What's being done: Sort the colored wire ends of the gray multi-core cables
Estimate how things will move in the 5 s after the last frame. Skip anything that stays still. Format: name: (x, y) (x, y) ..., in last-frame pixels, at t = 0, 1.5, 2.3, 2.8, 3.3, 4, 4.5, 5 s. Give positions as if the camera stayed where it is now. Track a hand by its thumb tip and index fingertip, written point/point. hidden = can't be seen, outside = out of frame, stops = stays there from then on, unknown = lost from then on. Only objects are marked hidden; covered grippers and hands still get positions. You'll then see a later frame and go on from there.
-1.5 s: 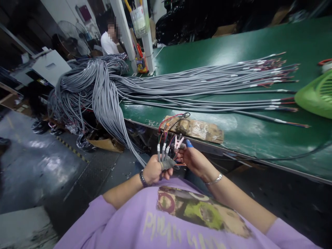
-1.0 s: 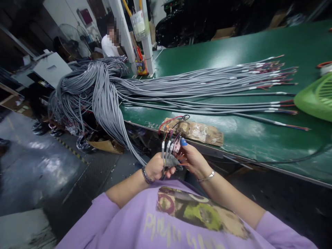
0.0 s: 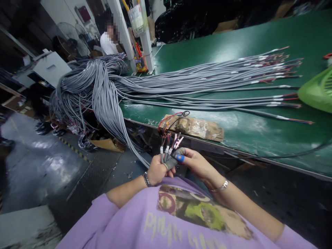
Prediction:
bunch of gray cables with colored wire ends: (164, 155) (158, 153) (163, 150) (161, 152) (162, 150) (160, 153) (161, 150) (158, 152)
left hand: (180, 158)/(173, 167) (173, 155)/(169, 163) (178, 153)/(174, 160) (177, 156)/(171, 163) (177, 152)/(173, 160) (174, 154)/(171, 162) (176, 152)/(172, 159) (173, 154)/(170, 162)
right hand: (176, 156)/(177, 157) (181, 140)/(177, 147) (179, 135)/(174, 141) (181, 137)/(175, 142) (178, 135)/(175, 140) (178, 136)/(174, 139) (177, 135)/(173, 139) (181, 136)/(174, 139)

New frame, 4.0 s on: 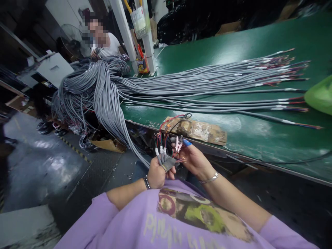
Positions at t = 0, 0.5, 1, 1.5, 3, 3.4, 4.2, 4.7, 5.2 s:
bunch of gray cables with colored wire ends: (161, 155) (162, 153) (159, 155) (162, 153) (164, 153) (162, 154) (167, 162) (163, 157) (166, 153)
left hand: (175, 156)/(172, 165) (177, 154)/(173, 161) (175, 157)/(171, 165) (176, 154)/(173, 163) (178, 154)/(175, 161) (176, 155)/(172, 164) (181, 163)/(175, 171) (176, 158)/(176, 170) (178, 153)/(177, 162)
right hand: (179, 138)/(175, 141) (178, 137)/(175, 141) (182, 138)/(175, 142) (182, 140)/(175, 143) (182, 138)/(175, 142) (184, 141)/(177, 146) (175, 160)/(176, 160) (180, 148)/(180, 152) (181, 138)/(167, 146)

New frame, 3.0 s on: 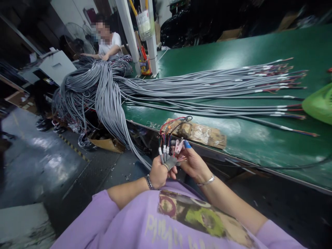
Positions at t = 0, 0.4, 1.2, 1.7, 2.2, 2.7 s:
bunch of gray cables with colored wire ends: (164, 154) (162, 155) (167, 163) (163, 158) (166, 154) (164, 157)
left hand: (178, 156)/(174, 162) (176, 157)/(172, 165) (180, 165)/(174, 173) (175, 159)/(175, 171) (178, 155)/(176, 163) (176, 157)/(173, 168)
right hand: (182, 140)/(175, 144) (184, 143)/(177, 147) (175, 161)/(175, 162) (179, 150)/(180, 154) (181, 140)/(167, 147) (182, 160)/(175, 160)

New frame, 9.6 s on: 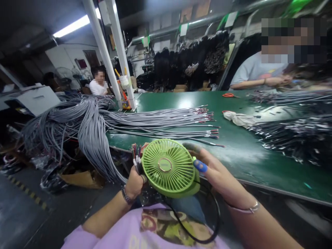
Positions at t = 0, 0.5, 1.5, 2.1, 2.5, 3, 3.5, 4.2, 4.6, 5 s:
bunch of gray cables with colored wire ends: (137, 160) (151, 168) (151, 163) (130, 158) (132, 165) (135, 173) (141, 178) (148, 180) stops
small green desk fan: (169, 167) (183, 179) (231, 172) (256, 138) (253, 142) stops
left hand: (154, 174)/(148, 160) (165, 182)/(165, 171) (169, 175)/(165, 161) (145, 168)/(145, 163) unknown
right hand: (192, 159)/(180, 145) (212, 189)/(187, 161) (266, 177)/(243, 152) (268, 136)/(273, 129) unknown

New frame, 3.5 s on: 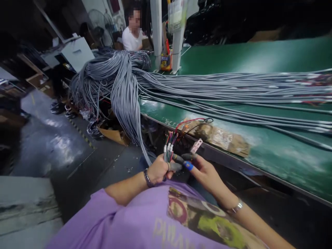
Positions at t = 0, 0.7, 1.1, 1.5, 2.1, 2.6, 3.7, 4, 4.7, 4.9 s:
bunch of gray cables with colored wire ends: (168, 151) (176, 155) (177, 155) (177, 155) (168, 151) (170, 153) (176, 149) (175, 150) (173, 150) (172, 152)
left hand: (186, 166)/(177, 162) (191, 168)/(181, 162) (194, 168)/(180, 167) (191, 164)/(182, 165) (184, 157)/(175, 159) (186, 159)/(179, 163) (193, 158)/(184, 161) (191, 158)/(183, 160) (190, 158)/(181, 160) (189, 160)/(180, 164)
right hand: (184, 162)/(182, 160) (183, 160)/(184, 163) (185, 163)/(189, 166) (188, 160)/(188, 164) (183, 164)/(186, 167) (205, 149)/(194, 157) (200, 139)/(189, 149) (197, 138)/(186, 145) (198, 139)/(186, 145) (200, 141)/(187, 146)

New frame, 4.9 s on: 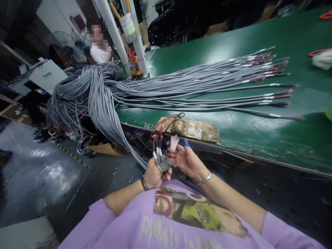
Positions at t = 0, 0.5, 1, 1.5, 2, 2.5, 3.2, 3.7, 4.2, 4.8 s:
bunch of gray cables with colored wire ends: (158, 155) (160, 157) (160, 156) (160, 157) (161, 156) (165, 157) (158, 156) (160, 153) (162, 154) (159, 157)
left hand: (173, 159)/(168, 164) (175, 160)/(170, 165) (173, 158)/(167, 164) (174, 160)/(169, 165) (175, 160)/(169, 163) (179, 163)/(173, 168) (170, 156)/(171, 164) (172, 153)/(171, 162) (173, 154)/(171, 161) (170, 158)/(169, 165)
right hand: (181, 137)/(171, 145) (170, 157)/(170, 158) (170, 157)/(173, 160) (180, 144)/(182, 147) (174, 156)/(172, 158) (169, 159)/(173, 161) (174, 150)/(176, 156) (177, 138)/(175, 149) unknown

